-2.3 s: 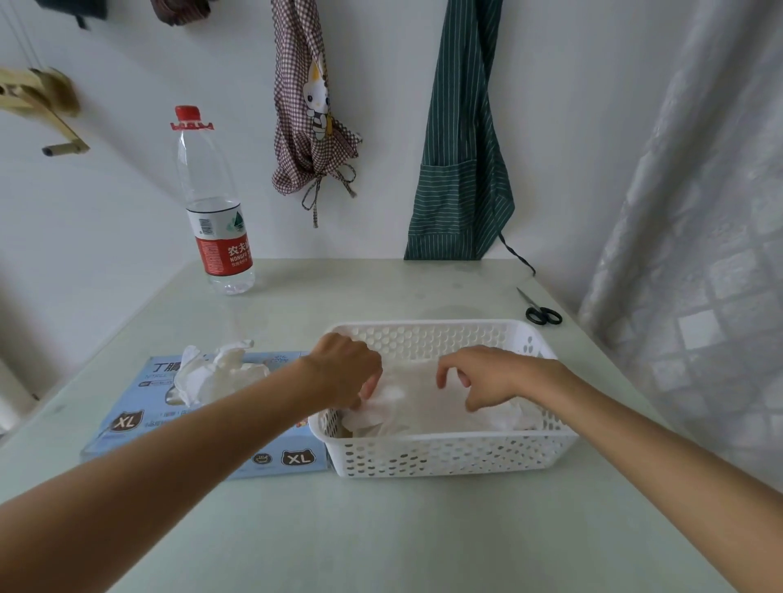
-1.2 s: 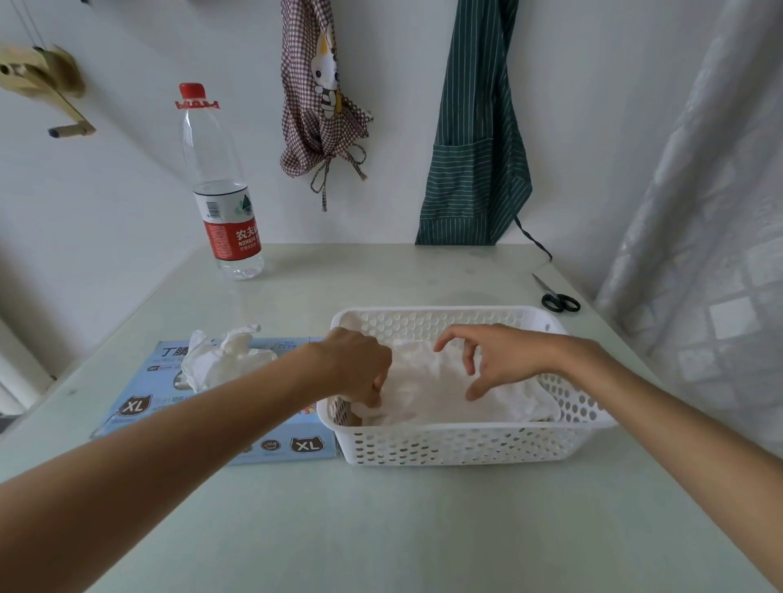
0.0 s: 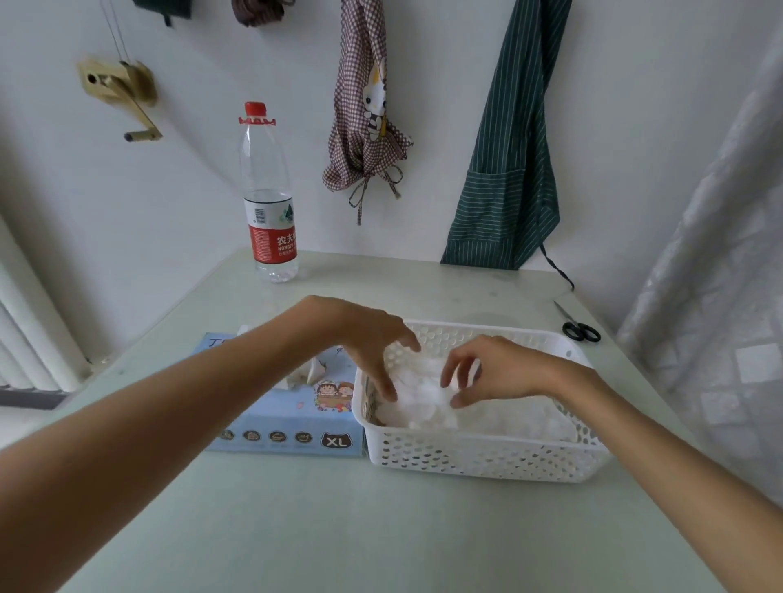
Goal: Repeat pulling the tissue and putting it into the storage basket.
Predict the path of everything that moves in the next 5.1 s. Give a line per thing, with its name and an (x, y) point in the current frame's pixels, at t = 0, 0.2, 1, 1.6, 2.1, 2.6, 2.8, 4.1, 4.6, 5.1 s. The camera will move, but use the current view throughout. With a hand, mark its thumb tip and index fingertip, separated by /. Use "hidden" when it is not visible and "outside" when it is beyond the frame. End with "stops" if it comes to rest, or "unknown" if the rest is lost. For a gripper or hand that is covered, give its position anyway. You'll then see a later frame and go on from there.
white tissue-like glove: (300, 370) (300, 370) (220, 365) (243, 380) (203, 348) (181, 316) (233, 329) (514, 281) (470, 268) (468, 389)
left hand: (401, 394)/(423, 340) (336, 348)/(362, 312) (236, 408)/(249, 354) (239, 389)/(248, 355) (200, 298)/(205, 282) (237, 257)/(233, 239) (281, 278)/(278, 240) (459, 274)/(466, 283) (400, 199)/(411, 220) (461, 331)/(463, 310)
right hand: (450, 406)/(442, 388) (429, 435)/(413, 437) (280, 335)/(283, 339) (316, 332)/(310, 330) (302, 353)/(290, 362) (264, 307)/(279, 253) (289, 284)/(287, 273) (527, 222)/(516, 227) (528, 228)/(523, 257) (531, 345)/(531, 340)

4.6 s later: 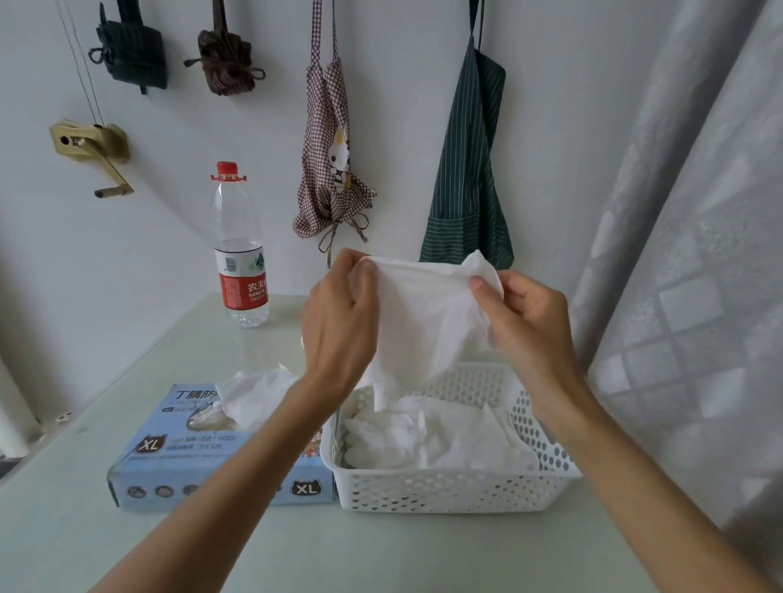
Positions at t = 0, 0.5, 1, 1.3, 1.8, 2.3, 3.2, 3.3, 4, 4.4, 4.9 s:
white tissue-like glove: (418, 320) (435, 423) (423, 430) (428, 429) (433, 433) (423, 438) stops
white tissue-like glove: (257, 396) (257, 396) (257, 396) (257, 396) (257, 396) (257, 396) (237, 379) (224, 386) (346, 337) (436, 314) (384, 326)
left hand: (361, 257)/(372, 274) (428, 370)/(429, 349) (373, 398)/(372, 391) (402, 391)/(412, 387) (389, 445)/(396, 424) (369, 477)/(401, 411) (227, 391)/(221, 366) (231, 393)/(230, 338) (333, 315)/(331, 328) (377, 310)/(389, 320) (317, 253)/(328, 266)
right hand: (473, 279)/(473, 303) (492, 380)/(493, 374) (462, 449)/(452, 415) (472, 455)/(455, 414) (478, 466)/(453, 413) (465, 480)/(436, 414) (263, 351)/(272, 349) (259, 364)/(263, 347) (379, 284)/(373, 279) (476, 269)/(468, 267) (431, 298)/(431, 291)

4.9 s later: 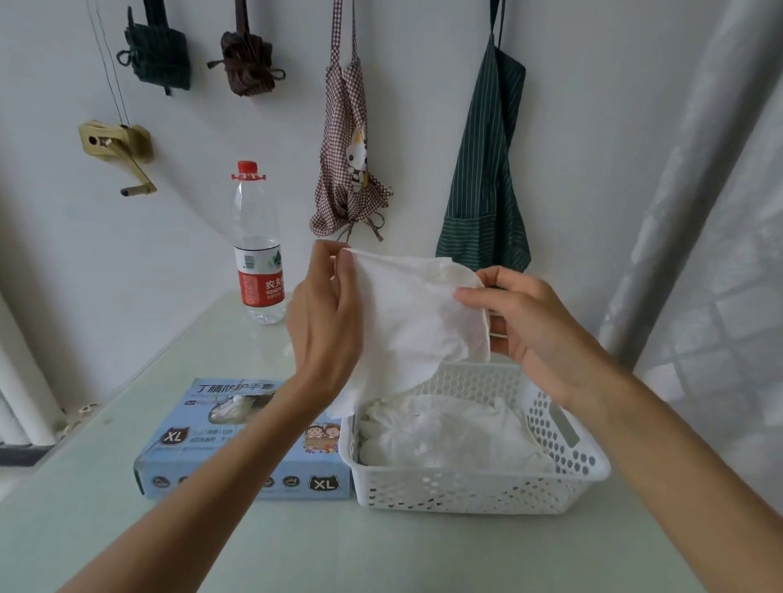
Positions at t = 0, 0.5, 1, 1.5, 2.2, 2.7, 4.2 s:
white tissue-like glove: (406, 324) (457, 430) (455, 432) (456, 434) (461, 433) (458, 437) (433, 433)
left hand: (338, 251)/(349, 264) (442, 375)/(441, 367) (415, 430)/(404, 421) (397, 425)/(406, 421) (406, 457)/(398, 450) (448, 447)/(450, 394) (241, 367)/(234, 349)
right hand: (452, 297)/(452, 290) (515, 407)/(515, 407) (512, 417)/(513, 386) (533, 409)/(512, 393) (533, 410)/(519, 397) (485, 427)/(470, 414) (377, 383)/(359, 382)

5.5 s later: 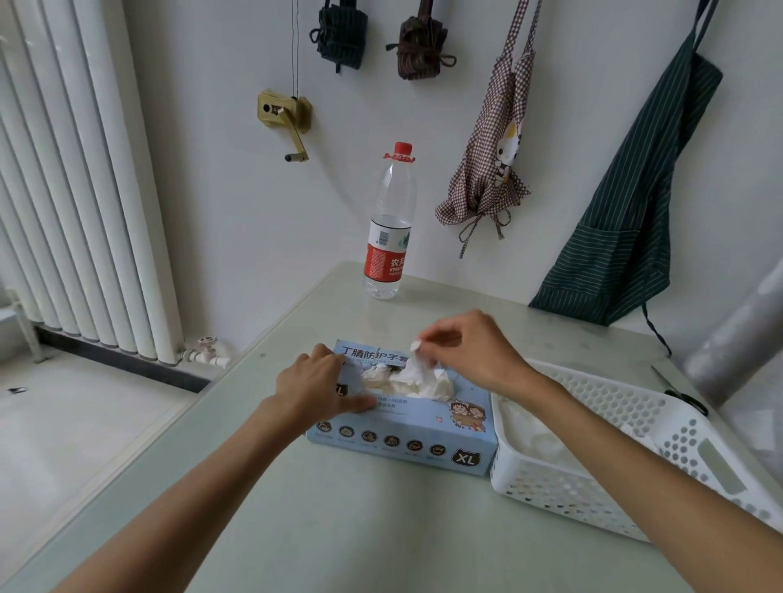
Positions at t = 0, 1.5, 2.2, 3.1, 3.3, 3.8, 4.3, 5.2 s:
white tissue-like glove: hidden hidden hidden (402, 360) (405, 349) (395, 348) (393, 327) (501, 303)
white tissue-like glove: (422, 375) (439, 374) (433, 383) (453, 380) stops
left hand: (378, 396)/(346, 353) (432, 401)/(383, 343) (423, 347)/(418, 337) (383, 404)/(362, 354) (376, 400)/(362, 357) (377, 399)/(362, 357) (374, 399)/(358, 355) (537, 309)/(495, 276)
right hand: (421, 348)/(416, 341) (436, 322)/(441, 331) (431, 396)/(445, 386) (410, 345)/(413, 351) (431, 303)/(421, 294) (419, 290)/(410, 281) (417, 241)/(413, 246) (531, 216)/(546, 218)

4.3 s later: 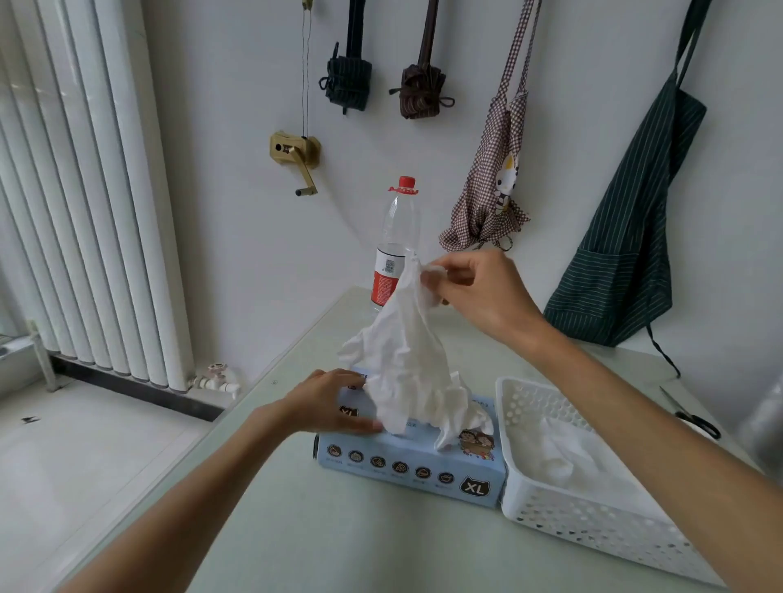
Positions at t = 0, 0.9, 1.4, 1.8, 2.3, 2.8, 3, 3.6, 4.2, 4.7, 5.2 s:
white tissue-like glove: (401, 355) (561, 333) (757, 385) outside (740, 398) (648, 471) (643, 467) (641, 460) (656, 463) (647, 470) (638, 475)
left hand: (384, 425)/(367, 381) (538, 336)/(497, 304) (610, 312)/(608, 314) (607, 331)/(605, 345) (558, 313)/(559, 333) (575, 425)/(573, 399) (548, 418)/(568, 405) (547, 473)/(544, 450) (558, 463)/(550, 451) (588, 494)/(570, 434) (578, 495)/(561, 431)
right hand: (422, 274)/(419, 278) (527, 249)/(541, 251) (688, 320)/(671, 337) (757, 315)/(744, 326) (718, 369)/(701, 378) (699, 459)/(677, 422) (686, 454)/(662, 418) (608, 501)/(600, 487) (607, 497)/(601, 491) (623, 505)/(604, 458) (645, 528)/(618, 457)

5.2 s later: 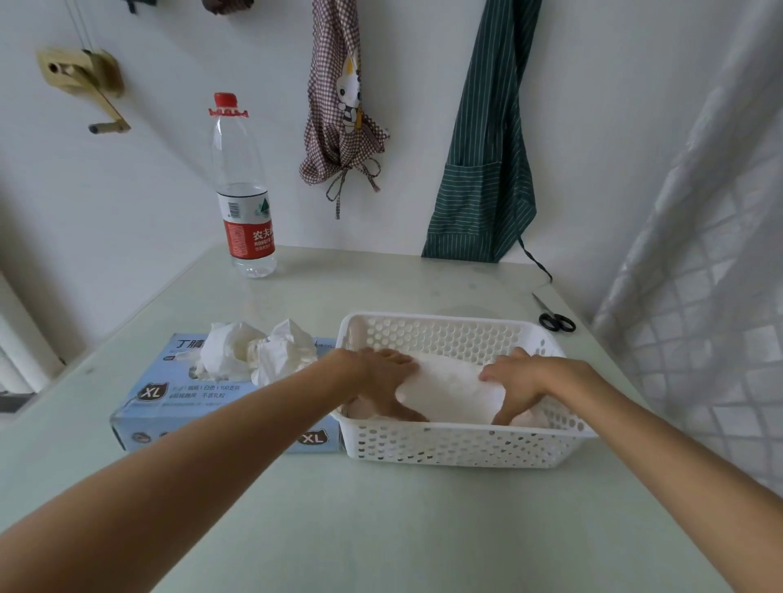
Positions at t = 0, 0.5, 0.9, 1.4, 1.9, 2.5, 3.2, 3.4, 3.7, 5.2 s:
white tissue-like glove: (448, 391) (372, 385) stops
white tissue-like glove: (229, 350) (229, 350) (225, 345) (220, 349) (220, 356) (211, 345) (198, 352) (202, 355) (207, 337) (46, 276)
white tissue-like glove: (284, 351) (284, 351) (268, 359) (273, 356) (260, 358) (270, 362) (270, 362) (270, 362) (270, 362) (216, 361)
left hand: (424, 417)/(418, 356) (253, 329)/(273, 301) (242, 352)/(249, 320) (211, 358)/(223, 317) (213, 344)/(213, 340) (198, 377)/(210, 337) (190, 343)/(183, 324) (187, 349)/(182, 333) (191, 353)/(192, 311) outside/(20, 222)
right hand: (490, 431)/(476, 369) (415, 418)/(388, 386) (244, 363)/(278, 337) (277, 339)/(277, 325) (249, 367)/(257, 382) (207, 314)/(209, 314) (207, 283)/(216, 290) (213, 335)/(228, 333) (195, 288)/(219, 288) (226, 358)/(222, 349)

